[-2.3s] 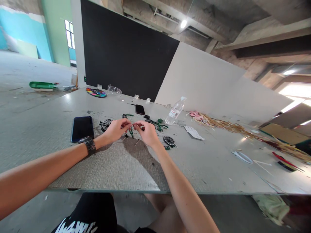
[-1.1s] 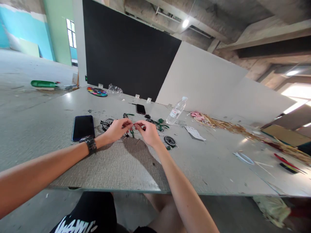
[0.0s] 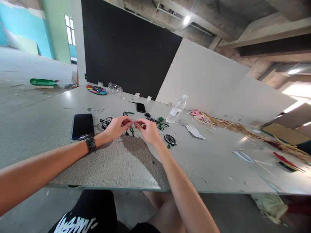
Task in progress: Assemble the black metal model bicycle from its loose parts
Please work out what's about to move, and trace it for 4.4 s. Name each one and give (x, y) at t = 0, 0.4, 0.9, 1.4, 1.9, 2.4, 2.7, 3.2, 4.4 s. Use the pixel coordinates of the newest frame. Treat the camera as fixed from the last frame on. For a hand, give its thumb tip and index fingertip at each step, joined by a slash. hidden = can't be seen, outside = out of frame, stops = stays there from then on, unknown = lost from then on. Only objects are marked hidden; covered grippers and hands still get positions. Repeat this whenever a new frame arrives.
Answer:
thin silver bicycle part: (133, 123) (134, 124) (134, 128) (134, 130) (134, 131) (135, 133) (134, 132) (135, 132) (134, 126)
left hand: (133, 123)/(132, 125) (133, 124)/(133, 126) (133, 131)/(132, 132) (132, 134)/(131, 134) (132, 135)/(131, 134) (133, 135)/(132, 134) (132, 135)/(132, 134) (132, 135)/(131, 135) (134, 127)/(134, 125)
right hand: (136, 124)/(133, 124) (135, 125)/(133, 125) (136, 128)/(132, 128) (136, 131)/(133, 132) (138, 132)/(135, 134) (137, 133)/(136, 135) (136, 133)/(136, 136) (137, 133)/(136, 135) (137, 128)/(135, 129)

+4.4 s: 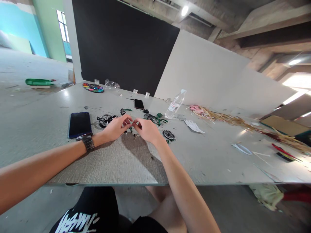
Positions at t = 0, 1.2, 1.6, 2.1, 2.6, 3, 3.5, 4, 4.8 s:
thin silver bicycle part: (132, 123) (133, 121) (132, 120) (131, 120) (131, 122) (129, 127) (130, 126) (132, 122) (137, 127)
left hand: (132, 124)/(132, 122) (131, 124)/(133, 123) (128, 126)/(132, 122) (128, 126)/(131, 123) (128, 128)/(131, 125) (128, 129)/(130, 130) (129, 131)/(128, 132) (132, 127)/(133, 124) (133, 125)/(133, 117)
right hand: (135, 125)/(133, 126) (134, 121)/(136, 124) (134, 121)/(136, 125) (134, 121)/(136, 125) (133, 122)/(134, 126) (130, 127)/(130, 129) (130, 126)/(130, 129) (135, 122)/(135, 125) (138, 119)/(141, 129)

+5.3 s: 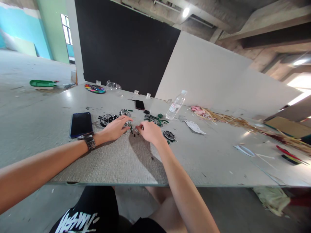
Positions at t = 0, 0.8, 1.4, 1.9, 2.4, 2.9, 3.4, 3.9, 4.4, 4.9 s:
black metal model bicycle: (112, 119) (123, 125) (124, 125) (127, 122) (128, 120) (127, 119) (127, 119) (118, 112) (115, 115) (112, 118)
left hand: (129, 126)/(133, 122) (128, 127)/(137, 124) (129, 128)/(133, 117) (129, 122)/(133, 119) (129, 120)/(133, 118) (131, 117)/(132, 115) (131, 116)/(131, 115) (121, 108)/(122, 108) (119, 116)/(122, 113) (127, 117)/(128, 112)
right hand: (137, 126)/(141, 132) (133, 126)/(132, 126) (135, 126)/(134, 127) (139, 121)/(137, 118) (138, 119)/(136, 113) (137, 118)/(141, 112) (137, 120)/(137, 119) (144, 125)/(143, 125) (141, 128)/(140, 126) (140, 120)/(140, 121)

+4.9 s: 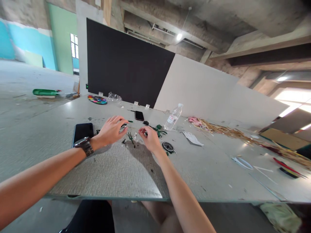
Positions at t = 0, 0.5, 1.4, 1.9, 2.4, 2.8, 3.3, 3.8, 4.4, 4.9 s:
thin silver bicycle part: (137, 135) (134, 132) (126, 127) (128, 130) (127, 129) (129, 129) stops
small black screwdriver: hidden hidden hidden hidden hidden (132, 141) (148, 140) (152, 141) (148, 139) (142, 142)
left hand: (127, 128)/(129, 123) (134, 133)/(135, 130) (129, 125)/(127, 124) (130, 129)/(129, 128) (129, 128)/(128, 127) (130, 129)/(129, 127) stops
right hand: (139, 131)/(139, 132) (138, 130)/(139, 130) (131, 140)/(134, 141) (134, 139)/(136, 140) (131, 139)/(130, 136) (131, 139)/(129, 139) (149, 135)/(146, 135) (127, 145)/(128, 143) (146, 140)/(145, 138) (143, 139)/(140, 136)

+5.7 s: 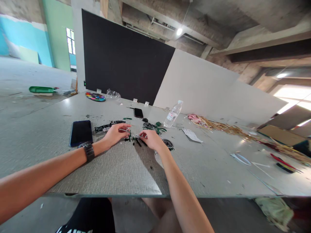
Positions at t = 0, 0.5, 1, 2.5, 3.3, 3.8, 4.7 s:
thin silver bicycle part: (129, 130) (130, 131) (130, 131) (131, 133) (132, 136) hidden hidden
left hand: (131, 133)/(132, 127) (131, 133)/(133, 128) (131, 133)/(133, 127) (131, 135)/(134, 130) (132, 138)/(137, 133) (134, 141)/(137, 136) (119, 134)/(115, 124)
right hand: (141, 138)/(139, 137) (139, 138)/(139, 138) (140, 135)/(139, 136) (137, 136)/(137, 136) (141, 131)/(141, 129) stops

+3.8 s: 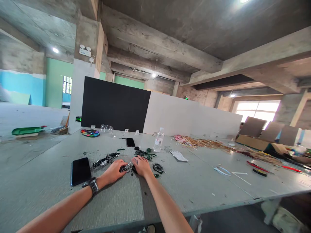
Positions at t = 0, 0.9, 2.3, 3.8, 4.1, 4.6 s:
left hand: (127, 171)/(129, 165) (113, 166)/(108, 157) (113, 164)/(109, 158) (123, 154)/(125, 156) (119, 152)/(119, 154) (120, 154)/(120, 156)
right hand: (133, 158)/(133, 158) (133, 158)/(133, 158) (133, 158)/(132, 159) (122, 156)/(122, 155) (132, 161)/(133, 159) (133, 164)/(135, 162)

